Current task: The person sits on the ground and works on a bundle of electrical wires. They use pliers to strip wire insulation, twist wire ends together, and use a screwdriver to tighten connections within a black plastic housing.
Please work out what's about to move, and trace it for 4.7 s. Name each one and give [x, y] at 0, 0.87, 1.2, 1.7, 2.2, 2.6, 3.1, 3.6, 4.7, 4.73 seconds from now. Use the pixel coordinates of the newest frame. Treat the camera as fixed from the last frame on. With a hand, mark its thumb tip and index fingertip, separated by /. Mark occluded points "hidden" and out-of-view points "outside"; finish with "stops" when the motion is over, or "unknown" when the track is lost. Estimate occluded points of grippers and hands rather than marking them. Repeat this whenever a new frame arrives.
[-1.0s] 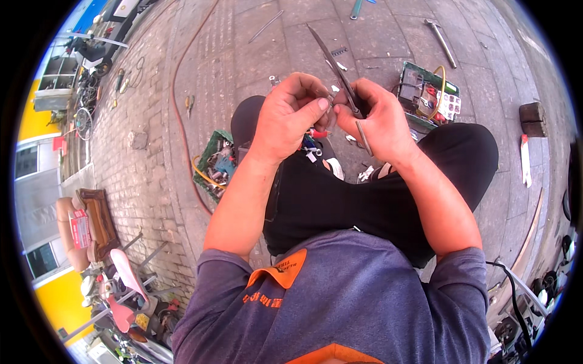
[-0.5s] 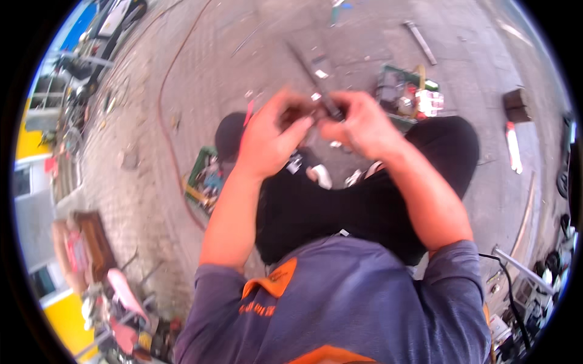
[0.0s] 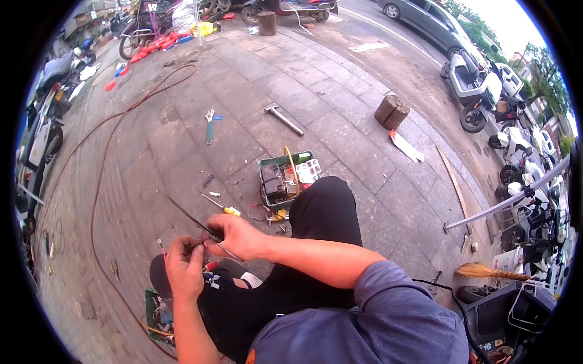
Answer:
large metal scissors: [206, 229] [198, 238] [197, 237] [205, 237] [209, 235] [209, 228] [213, 230] [208, 235] [211, 224] [211, 225]
left hand: [199, 248]/[196, 243] [192, 250]/[188, 241] [192, 251]/[185, 238] [200, 251]/[193, 242] [200, 254]/[193, 244] [192, 249]/[185, 243] [198, 247]/[194, 244] [199, 247]/[197, 243] [212, 255]/[205, 244] [212, 255]/[206, 245]

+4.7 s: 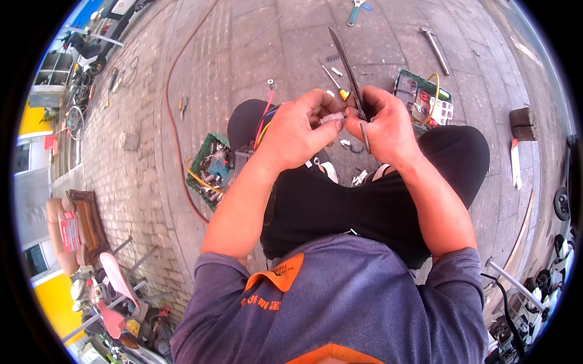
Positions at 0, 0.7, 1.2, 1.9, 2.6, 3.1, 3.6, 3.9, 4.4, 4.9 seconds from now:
large metal scissors: [356, 94] [371, 88] [345, 97] [345, 99] [364, 89] [359, 99] [372, 89] [370, 90] [372, 89] [361, 101]
bundle of colored wires with connectors: [314, 129] [311, 139] [302, 131] [300, 131] [300, 132] [300, 132] [315, 126] [318, 128] [312, 138] [315, 127]
left hand: [338, 126]/[335, 111] [317, 107]/[328, 112] [304, 88]/[312, 85] [304, 92]/[306, 84] [301, 91]/[305, 81] [302, 93]/[310, 84] [327, 110]/[332, 105] [330, 115]/[334, 107] [335, 114]/[340, 115] [336, 117]/[337, 116]
right hand: [344, 116]/[351, 109] [360, 107]/[370, 102] [351, 122]/[363, 107] [353, 120]/[369, 110] [359, 110]/[375, 105] [352, 114]/[364, 108] [343, 110]/[347, 109] [345, 113]/[349, 113] [361, 106]/[366, 101] [350, 115]/[354, 101]

